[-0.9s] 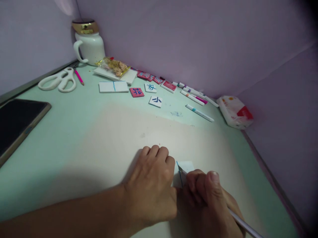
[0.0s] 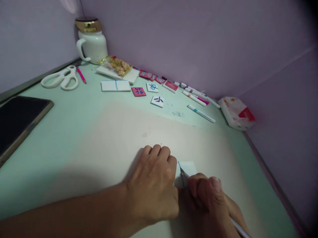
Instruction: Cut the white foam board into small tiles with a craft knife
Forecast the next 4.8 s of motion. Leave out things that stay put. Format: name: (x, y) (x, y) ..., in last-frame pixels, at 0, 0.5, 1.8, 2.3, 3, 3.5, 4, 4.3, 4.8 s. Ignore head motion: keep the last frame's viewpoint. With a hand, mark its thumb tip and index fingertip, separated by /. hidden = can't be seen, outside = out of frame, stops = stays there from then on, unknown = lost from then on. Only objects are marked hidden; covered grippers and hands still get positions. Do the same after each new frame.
silver craft knife: (219, 206) (219, 208) (221, 211) (220, 213) (224, 218) (223, 222) (221, 225) (222, 227) (223, 229)
right hand: (210, 177)/(200, 206) (211, 179)/(201, 209) (211, 179)/(199, 209) (211, 181)/(199, 211) (213, 180)/(205, 216) (215, 185)/(206, 219) (214, 189)/(202, 221) (214, 190)/(197, 218) (215, 191)/(201, 223)

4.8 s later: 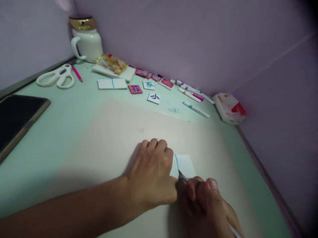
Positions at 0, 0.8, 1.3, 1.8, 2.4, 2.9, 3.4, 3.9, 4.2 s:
silver craft knife: (215, 209) (215, 214) (214, 217) (216, 223) outside outside outside outside outside
left hand: (170, 175)/(169, 167) (172, 174)/(169, 164) (174, 173)/(169, 164) (171, 173)/(170, 162) (172, 172)/(169, 158) (172, 173)/(169, 156) stops
right hand: (208, 177)/(196, 206) (210, 182)/(194, 209) (209, 184)/(191, 207) (211, 191)/(190, 214) (216, 192)/(195, 220) (217, 194)/(197, 223) (218, 194)/(197, 223) (223, 197)/(202, 228) (226, 201)/(206, 233)

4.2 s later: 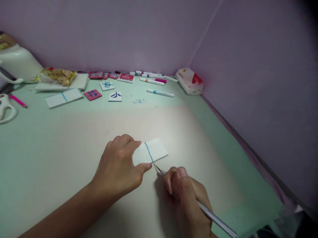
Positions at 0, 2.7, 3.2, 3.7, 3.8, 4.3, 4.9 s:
silver craft knife: (196, 202) hidden (200, 148) (201, 147) (204, 148) (199, 153) (198, 155)
white foam board with blue line: (149, 152) (140, 123) stops
white foam board with blue lines: (64, 98) (91, 114) (142, 157) stops
pink tile with blue character: (92, 95) (92, 95) (92, 95) (94, 98) (104, 110) (128, 160) (130, 161)
left hand: (146, 161)/(141, 146) (84, 122)/(84, 117) (97, 102)/(93, 98) (99, 99)/(96, 95) (108, 113)/(108, 105) (128, 163)/(140, 148) (129, 166)/(140, 150)

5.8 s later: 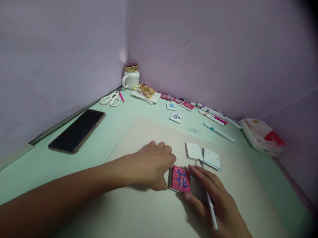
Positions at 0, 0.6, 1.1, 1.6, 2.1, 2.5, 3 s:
silver craft knife: (208, 197) (204, 199) (202, 198) (290, 223) (229, 211) (275, 219) (288, 223)
white foam board with blue lines: (170, 177) (171, 179) (170, 179) (191, 184) (197, 184) (201, 188) (201, 188)
pink tile with blue character: (181, 179) (179, 180) (179, 180) (189, 180) (196, 181) (209, 178) (232, 194)
left hand: (167, 187)/(170, 168) (172, 191)/(171, 169) (171, 191)/(169, 172) (175, 190)/(184, 173) (176, 184)/(185, 173) (185, 181)/(191, 167) (203, 193)/(207, 180)
right hand: (187, 190)/(188, 167) (181, 193)/(182, 172) (179, 194)/(181, 172) (261, 188)/(238, 178) (216, 193)/(208, 184) (249, 190)/(242, 183) (261, 192)/(249, 186)

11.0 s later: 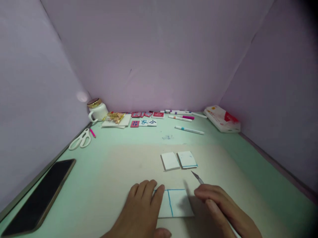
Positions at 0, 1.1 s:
silver craft knife: (219, 208) (245, 237)
left hand: (166, 232)/(165, 189) (167, 223)/(166, 186)
right hand: (208, 200)/(198, 198) (216, 206)/(204, 201)

